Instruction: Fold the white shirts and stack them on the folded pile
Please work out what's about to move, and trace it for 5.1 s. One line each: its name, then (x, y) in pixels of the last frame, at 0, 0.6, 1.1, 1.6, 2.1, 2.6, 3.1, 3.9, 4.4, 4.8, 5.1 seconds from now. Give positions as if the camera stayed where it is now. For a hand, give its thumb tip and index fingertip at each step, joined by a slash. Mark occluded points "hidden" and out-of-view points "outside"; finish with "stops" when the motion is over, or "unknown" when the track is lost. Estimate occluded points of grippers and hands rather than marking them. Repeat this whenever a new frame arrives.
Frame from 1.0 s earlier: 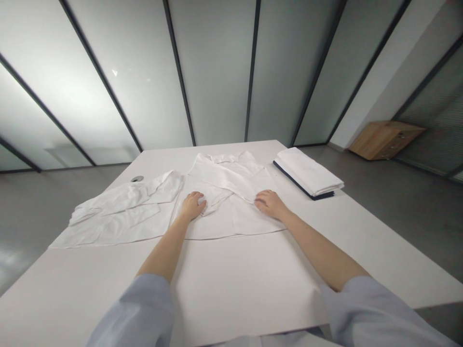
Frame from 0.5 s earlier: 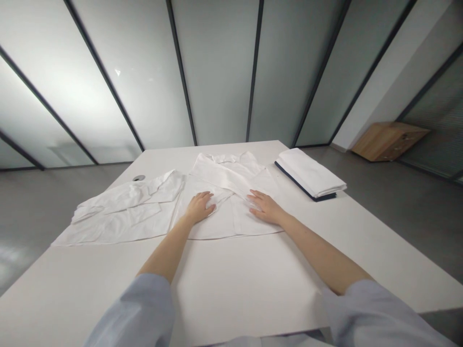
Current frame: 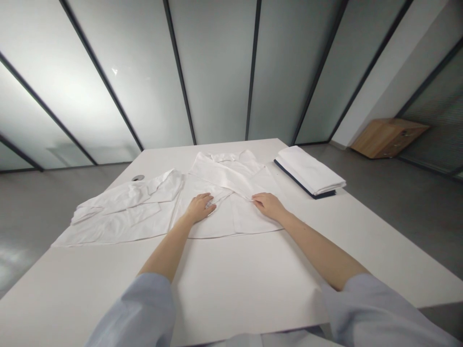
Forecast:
white shirt: (229, 190) (230, 190) (230, 181) (230, 182) (230, 182) (229, 180) (229, 176) (236, 181) (235, 193) stops
left hand: (214, 206)/(213, 198) (215, 202)/(210, 207) (224, 210)/(216, 196) (230, 218)/(227, 213) (229, 213)/(228, 213) (201, 207)/(209, 196) (182, 205)/(191, 199) (178, 161)/(178, 162) (201, 173)/(197, 166) (222, 186)/(214, 179) (204, 187)/(195, 181)
right hand: (254, 202)/(250, 201) (250, 208)/(253, 206) (250, 207)/(250, 197) (244, 219)/(241, 210) (245, 213)/(240, 210) (268, 203)/(257, 193) (281, 201)/(268, 194) (296, 154)/(295, 156) (264, 171)/(267, 165) (242, 186)/(246, 179) (263, 183)/(266, 178)

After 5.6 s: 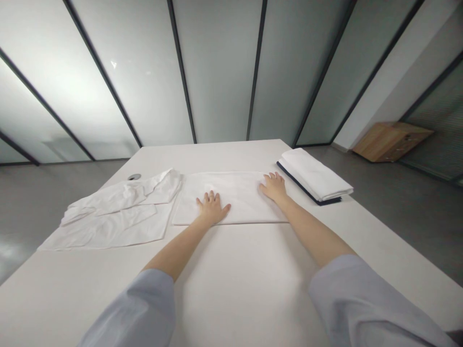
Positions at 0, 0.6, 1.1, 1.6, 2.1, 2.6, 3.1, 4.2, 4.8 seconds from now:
white shirt: (233, 197) (233, 197) (233, 197) (233, 196) (228, 186) (237, 207) (234, 206) (231, 212) (231, 171)
left hand: (229, 204)/(218, 194) (218, 202)/(211, 192) unknown
right hand: (260, 184)/(263, 177) (248, 200)/(251, 191) (262, 201)/(265, 192) (263, 201)/(262, 192) (263, 198)/(261, 198) (262, 195)/(265, 195) (258, 191)/(259, 183) (261, 199)/(253, 188) (267, 154)/(263, 151)

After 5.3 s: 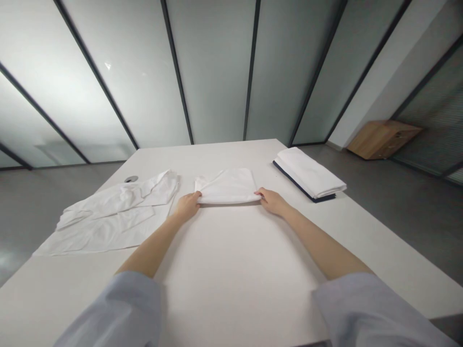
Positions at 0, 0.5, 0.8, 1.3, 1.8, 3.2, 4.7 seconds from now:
left hand: (196, 204)/(201, 195) (200, 205)/(204, 197) (210, 199)/(206, 203) (198, 184)/(198, 181) (196, 197)/(201, 195) (194, 197)/(199, 190) (202, 198)/(200, 198)

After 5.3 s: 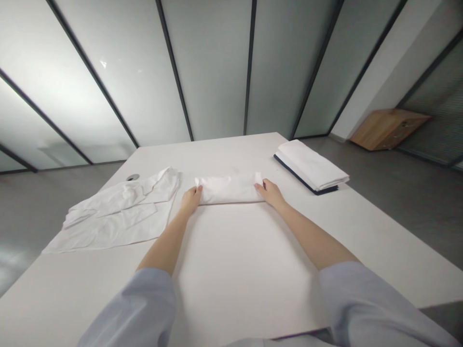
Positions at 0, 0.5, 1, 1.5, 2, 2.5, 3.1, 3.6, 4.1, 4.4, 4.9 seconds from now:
white shirt: (229, 189) (229, 191) (229, 199) (230, 202) (228, 197) (228, 196) (235, 190) (241, 194) (241, 192) (241, 193) (250, 185)
left hand: (200, 186)/(201, 194) (200, 190)/(195, 186) (197, 194)/(202, 191) (197, 200)/(199, 198) (195, 191)/(194, 190) (208, 194)/(204, 186) (195, 188)/(192, 182) (197, 190)/(196, 184) (198, 190)/(198, 186) stops
right hand: (256, 185)/(260, 189) (259, 187)/(256, 179) (261, 190)/(251, 189) (261, 190)/(251, 189) (261, 189)/(252, 189) (251, 193)/(249, 184) (253, 194)/(256, 183) (254, 201)/(256, 196) (256, 197)/(254, 192) (255, 200)/(252, 197) (263, 193)/(260, 190)

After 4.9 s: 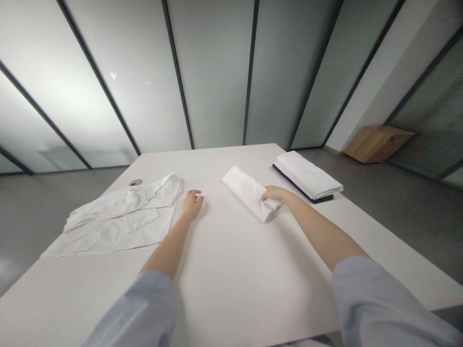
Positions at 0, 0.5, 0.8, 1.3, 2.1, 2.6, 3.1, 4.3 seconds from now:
white shirt: (250, 193) (266, 188) (289, 173) (314, 160) (310, 165) (310, 162) (308, 167) (310, 168)
right hand: (263, 200)/(259, 198) (272, 184)/(277, 185) (297, 168)/(301, 174) (327, 153)/(327, 162) (297, 172)/(312, 164) (308, 166)/(309, 169) (296, 178)/(301, 166) (251, 200)/(247, 199)

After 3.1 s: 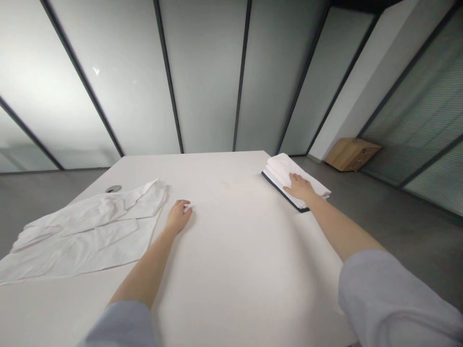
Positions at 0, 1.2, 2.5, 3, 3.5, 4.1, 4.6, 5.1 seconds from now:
white shirt: (88, 231) (88, 231) (168, 203) (198, 196) (211, 194) (212, 198) (209, 195) (204, 204)
left hand: (189, 209)/(190, 204) (189, 209)/(191, 206) (209, 224)/(209, 211) (196, 208)/(190, 200) (191, 210)/(182, 201) (189, 208)/(181, 204) (189, 211)/(181, 203) (217, 226)/(204, 219)
right hand: (284, 186)/(288, 174) (240, 208)/(236, 207) (240, 205)/(237, 198) (237, 205)/(235, 208) (271, 191)/(275, 185) (229, 219)/(224, 210) (246, 202)/(245, 194) (235, 207)/(230, 204)

